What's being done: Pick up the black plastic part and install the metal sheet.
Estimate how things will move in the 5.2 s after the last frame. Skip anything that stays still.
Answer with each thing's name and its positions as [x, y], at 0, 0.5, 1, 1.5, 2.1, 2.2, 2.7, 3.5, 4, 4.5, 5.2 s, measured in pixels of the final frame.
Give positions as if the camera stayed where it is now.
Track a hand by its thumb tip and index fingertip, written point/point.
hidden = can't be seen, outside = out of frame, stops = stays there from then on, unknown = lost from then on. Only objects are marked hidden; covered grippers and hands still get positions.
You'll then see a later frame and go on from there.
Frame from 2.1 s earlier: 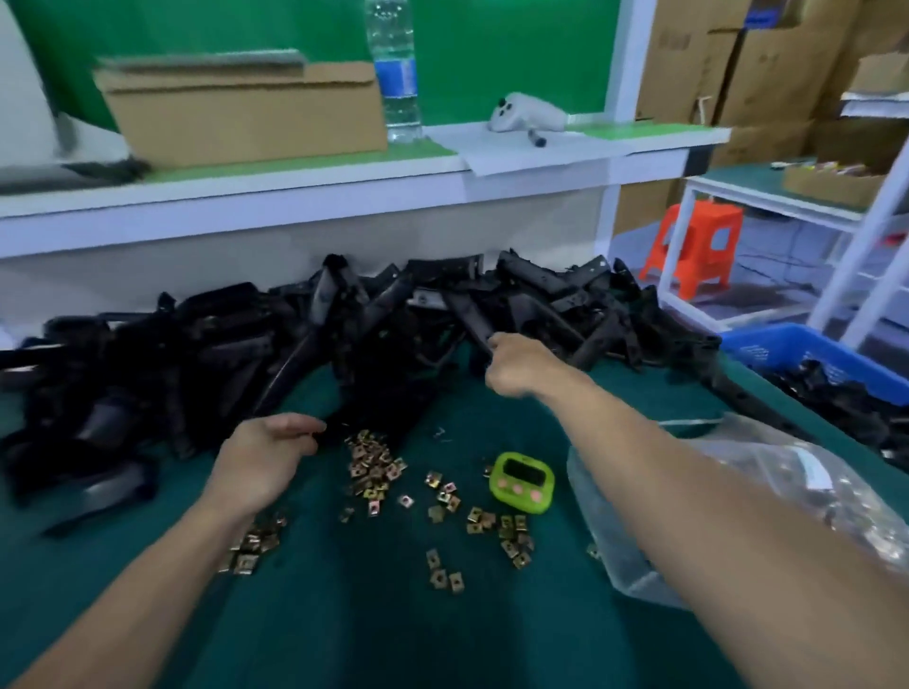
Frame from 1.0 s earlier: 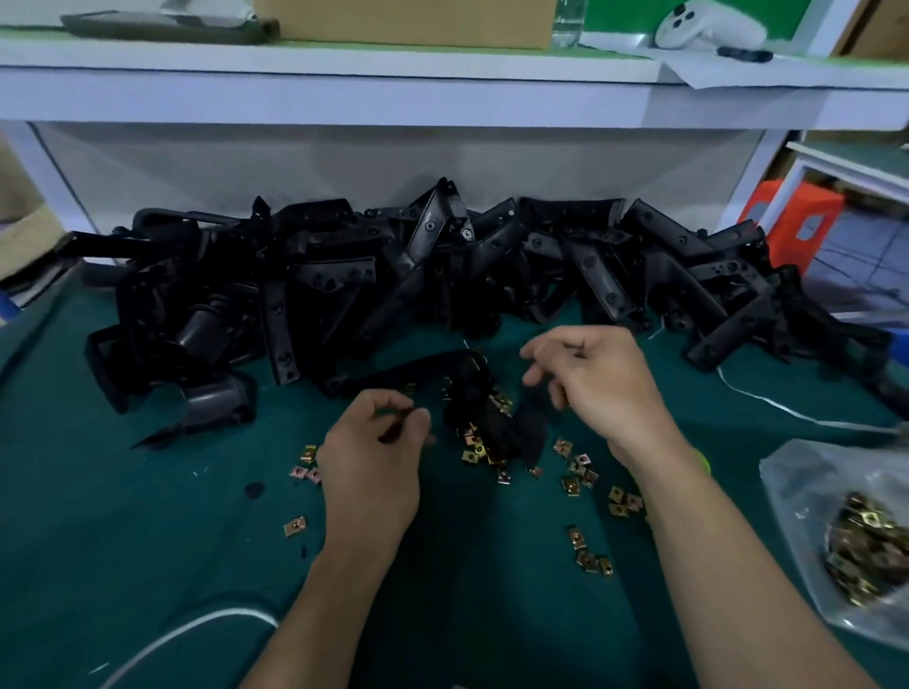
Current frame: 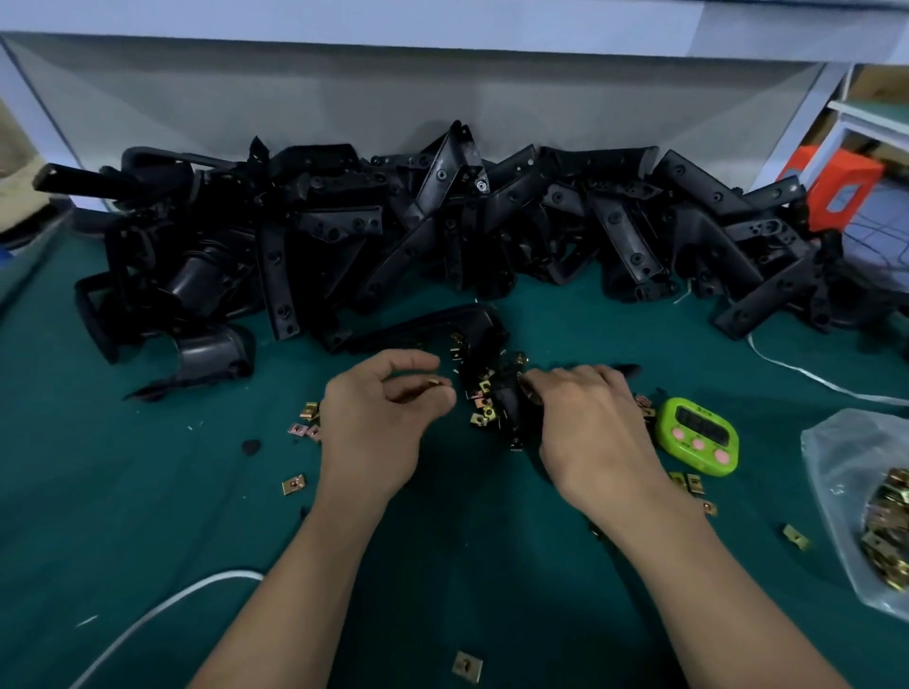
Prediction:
black plastic bracket: [528, 405] [511, 390] [489, 403] [480, 416] [469, 423] [462, 433] [436, 467] [510, 402] [510, 401] [500, 404] [503, 400]
small brass metal clip: [439, 382] [455, 384] [435, 370] [447, 382] [443, 400] [437, 410] [417, 447] [509, 361] [510, 359] [498, 362] [509, 351]
left hand: [448, 388]/[438, 366] [471, 386]/[460, 384] [421, 352]/[438, 379] [440, 383]/[451, 367] [454, 414]/[456, 381] [445, 429]/[450, 383] [420, 466]/[447, 423] [398, 423]/[405, 412] [395, 397]/[412, 386] [445, 432]/[446, 401] [417, 418]/[450, 387]
right hand: [556, 422]/[522, 388] [488, 439]/[501, 397] [460, 450]/[483, 420] [461, 450]/[476, 428] [488, 462]/[486, 443] [493, 464]/[483, 445] [482, 471]/[468, 473] [542, 429]/[531, 429] [539, 432]/[529, 431] [526, 437]/[523, 438] [505, 431]/[517, 437]

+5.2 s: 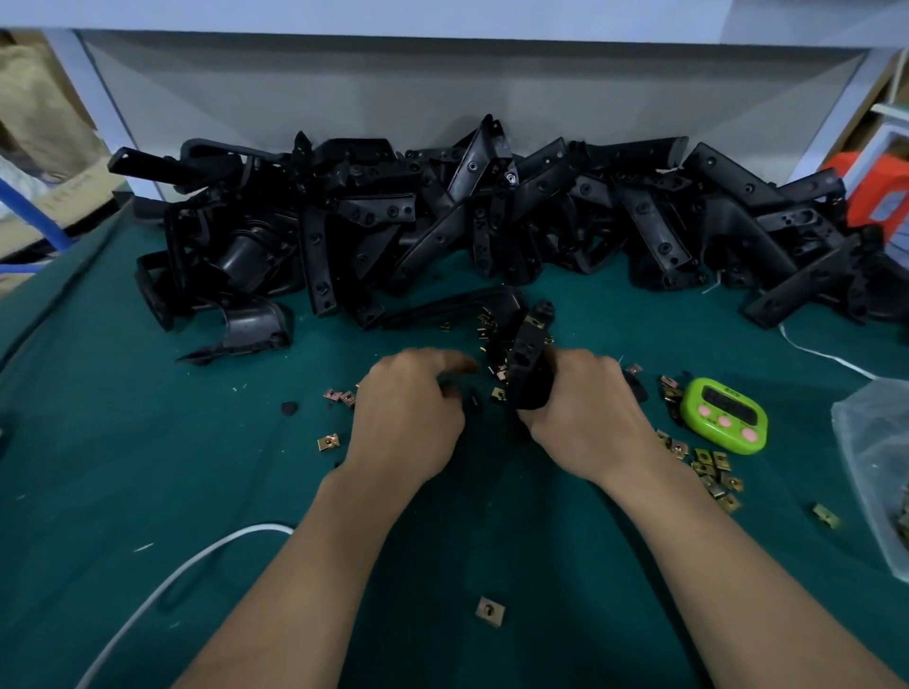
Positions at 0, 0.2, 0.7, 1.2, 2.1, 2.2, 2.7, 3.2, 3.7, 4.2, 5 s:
black plastic bracket: [530, 359] [518, 372] [539, 355] [532, 362] [527, 369] [526, 369] [523, 372] [511, 381] [508, 388] [520, 369] outside
small brass metal clip: [535, 322] [522, 332] [543, 322] [534, 330] [525, 343] [525, 345] [521, 348] [508, 357] [505, 363] [525, 341] outside
small brass metal clip: hidden hidden [489, 362] [505, 362] [502, 384] [505, 388] [503, 393] [493, 402] [505, 413] [508, 390] hidden
left hand: [445, 385]/[478, 357] [491, 405]/[499, 379] [487, 376]/[495, 360] [495, 367]/[511, 350] [494, 393]/[501, 383] [498, 395]/[505, 389] [498, 395]/[514, 383] [485, 406]/[494, 400] [516, 424]/[500, 406] [486, 344]/[523, 380] outside
right hand: [530, 402]/[542, 405] [527, 413]/[541, 417] [562, 396]/[552, 395] [565, 394]/[551, 388] [577, 400]/[558, 399] [580, 400]/[560, 401] [577, 399]/[557, 401] [558, 400]/[543, 405] [551, 406]/[537, 410] [535, 410]/[530, 395] outside

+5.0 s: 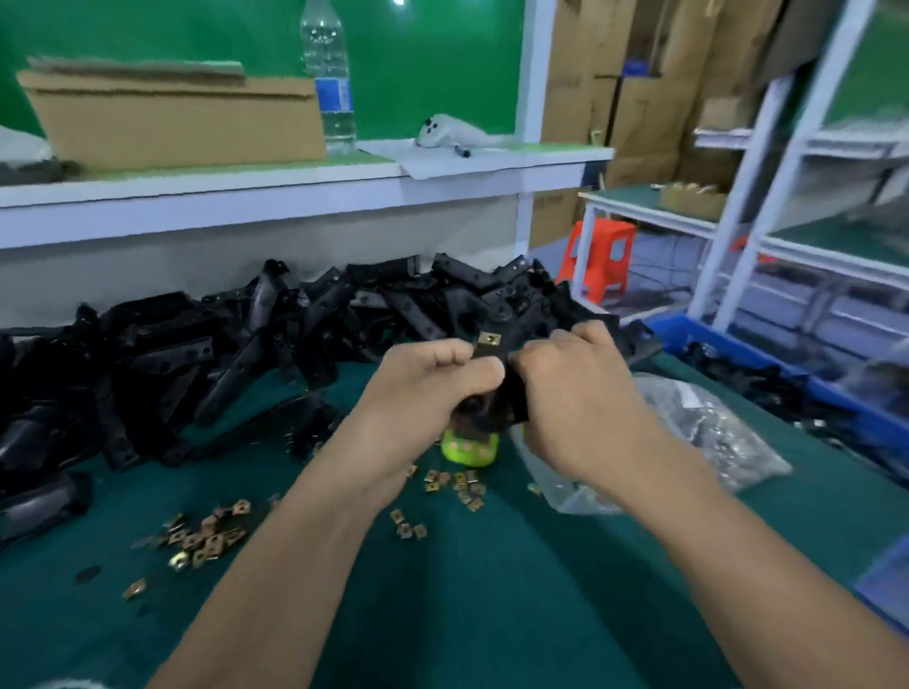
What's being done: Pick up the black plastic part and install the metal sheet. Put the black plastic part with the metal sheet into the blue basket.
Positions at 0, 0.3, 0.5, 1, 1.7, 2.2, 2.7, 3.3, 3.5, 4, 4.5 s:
black plastic bracket: [497, 381] [761, 419] [863, 378] hidden hidden hidden hidden hidden hidden hidden hidden
black plastic bracket: hidden hidden hidden hidden [271, 415] [306, 391] [322, 476] [289, 440] stops
small brass metal clip: hidden hidden hidden hidden hidden hidden [234, 494] [265, 488] [266, 489] [260, 515] [232, 510]
left hand: [498, 368]/[491, 398] [749, 366]/[754, 379] [835, 328]/[818, 370] [505, 302]/[525, 291] [189, 503]/[183, 489] [257, 532]/[255, 513] [233, 493]/[251, 484] [255, 488]/[259, 476] [260, 497]/[263, 478] [259, 522]/[257, 502] [224, 507]/[244, 494]
right hand: [536, 410]/[527, 402] [824, 465]/[798, 458] [883, 401]/[890, 398] [655, 354]/[634, 342] [301, 412]/[309, 371] [299, 397]/[322, 419] [331, 430]/[350, 412] [255, 502]/[254, 483] [257, 509]/[263, 490] [256, 526]/[263, 517] [233, 520]/[249, 516]

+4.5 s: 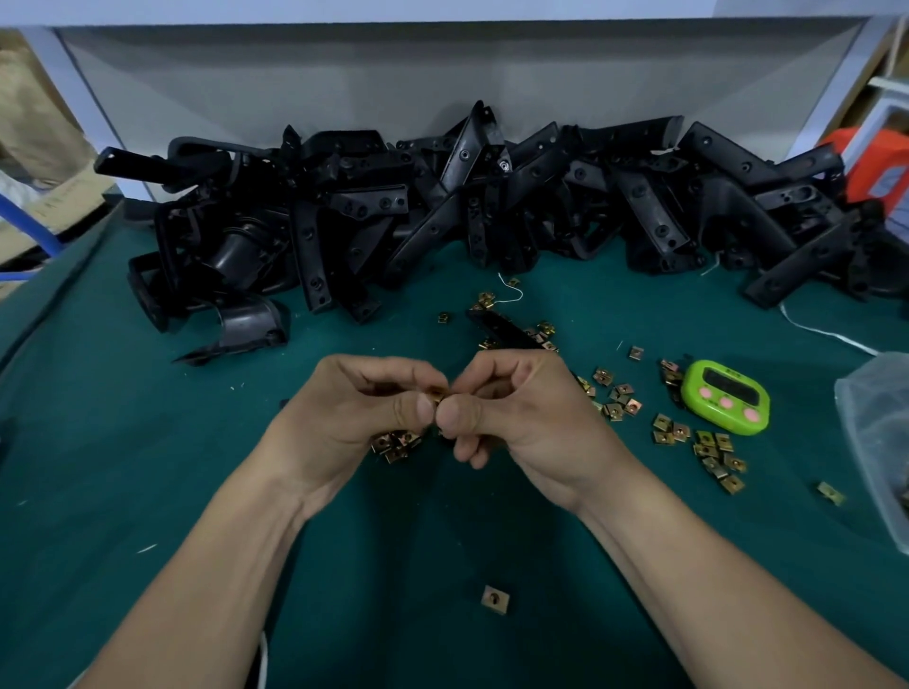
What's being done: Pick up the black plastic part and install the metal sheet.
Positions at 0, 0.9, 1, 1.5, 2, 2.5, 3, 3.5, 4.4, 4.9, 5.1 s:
black plastic bracket: [508, 335] [508, 335] [508, 335] [508, 335] [508, 335] [508, 335] [530, 386] [540, 357] [513, 412] [452, 338] [522, 310]
small brass metal clip: [436, 402] [442, 382] [444, 381] [451, 396] [437, 372] [458, 374] [421, 365] [429, 371] [469, 403] [389, 318] [395, 327]
left hand: [442, 402]/[445, 385] [441, 385]/[441, 382] [443, 386]/[439, 381] [458, 406]/[461, 383] [428, 381]/[438, 357] [449, 377]/[453, 364] [412, 370]/[420, 344] [427, 377]/[434, 370] [468, 401]/[480, 372] [386, 323]/[394, 330] [389, 328]/[406, 309]
right hand: [436, 414]/[448, 413] [453, 389]/[441, 380] [456, 389]/[441, 381] [454, 372]/[454, 396] [482, 359]/[473, 380] [465, 373]/[463, 379] [531, 345]/[539, 351] [558, 329]/[542, 334] [485, 354]/[470, 393] [459, 360]/[450, 337] [528, 315]/[520, 314]

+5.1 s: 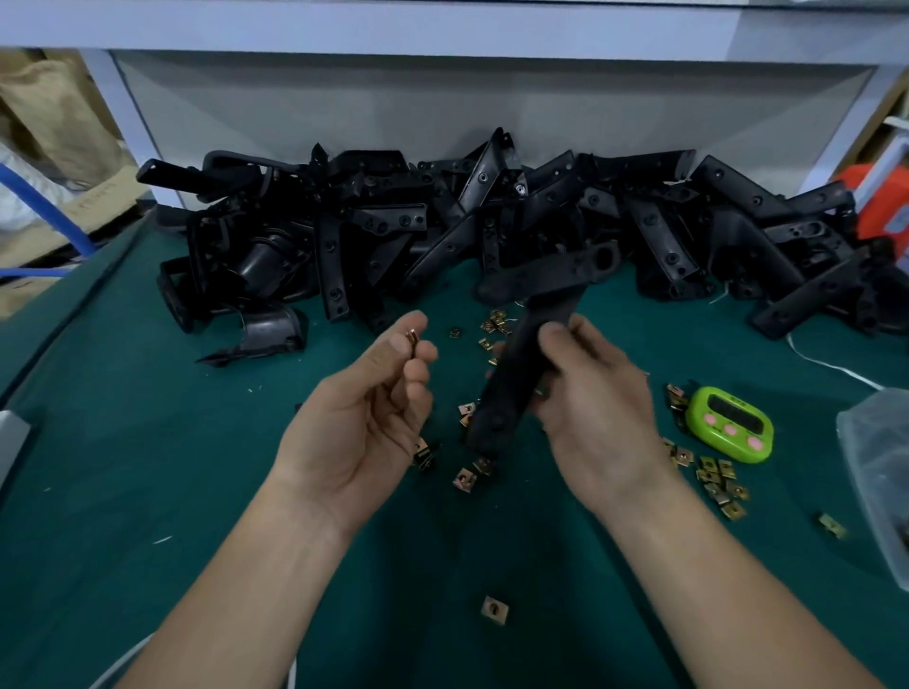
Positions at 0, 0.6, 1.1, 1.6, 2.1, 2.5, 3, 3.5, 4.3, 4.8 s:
black plastic bracket: [533, 330] [503, 427] [500, 422] [495, 419] [488, 429] [481, 449] [519, 388] stops
small brass metal clip: [412, 340] [470, 404] [466, 404] [464, 400] [467, 411] [486, 386] [506, 361] [505, 365] stops
left hand: [406, 340]/[423, 323] [466, 397]/[469, 388] [463, 398]/[463, 396] [460, 395]/[458, 394] [471, 408]/[454, 403] [488, 400]/[474, 357] [486, 482]/[492, 461] [456, 449]/[463, 449] [436, 429]/[464, 418] [494, 620]/[514, 578]
right hand: [538, 334]/[530, 333] [513, 389]/[540, 429] [514, 386]/[538, 427] [511, 379]/[522, 419] [498, 388]/[533, 427] [485, 391]/[511, 427] [545, 356]/[549, 399] [541, 359]/[547, 404] stops

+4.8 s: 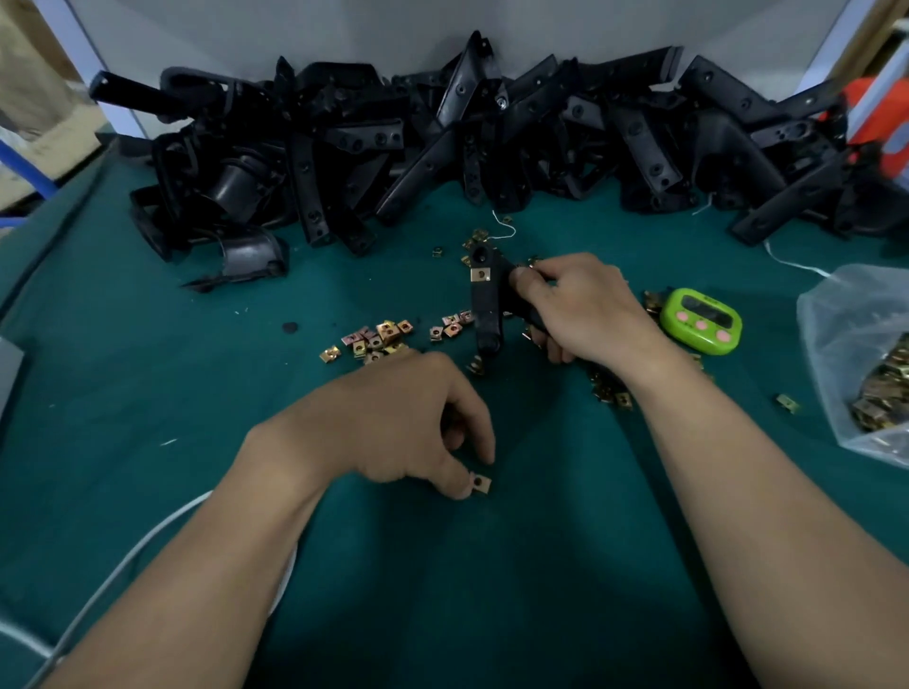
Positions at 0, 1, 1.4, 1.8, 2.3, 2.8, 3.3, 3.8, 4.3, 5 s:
black plastic bracket: [493, 297] [490, 304] [491, 286] [492, 294] [513, 287] [534, 280] [546, 272] [519, 286] [535, 277] [524, 274]
small brass metal clip: [480, 274] [476, 282] [488, 235] [492, 242] [520, 234] [553, 213] [587, 200] [538, 244] [573, 210] [585, 210]
small brass metal clip: [480, 483] [444, 337] [453, 328] [454, 335] [458, 323] [461, 321] [465, 311] [447, 306] [454, 300] [444, 289]
left hand: [478, 493]/[496, 458] [439, 346]/[445, 326] [436, 337]/[456, 335] [444, 343]/[453, 354] [449, 333]/[461, 328] [449, 315]/[462, 344] [455, 312]/[469, 318] [438, 317]/[459, 306] [445, 309]/[459, 305] [439, 299]/[438, 287]
right hand: [516, 268]/[531, 312] [512, 271]/[528, 311] [453, 324]/[471, 323] [458, 329]/[465, 324] [465, 324]/[473, 325] [461, 324]/[477, 328] [470, 312]/[477, 305] [452, 314]/[459, 304] [458, 310]/[464, 306] [447, 297]/[454, 299]

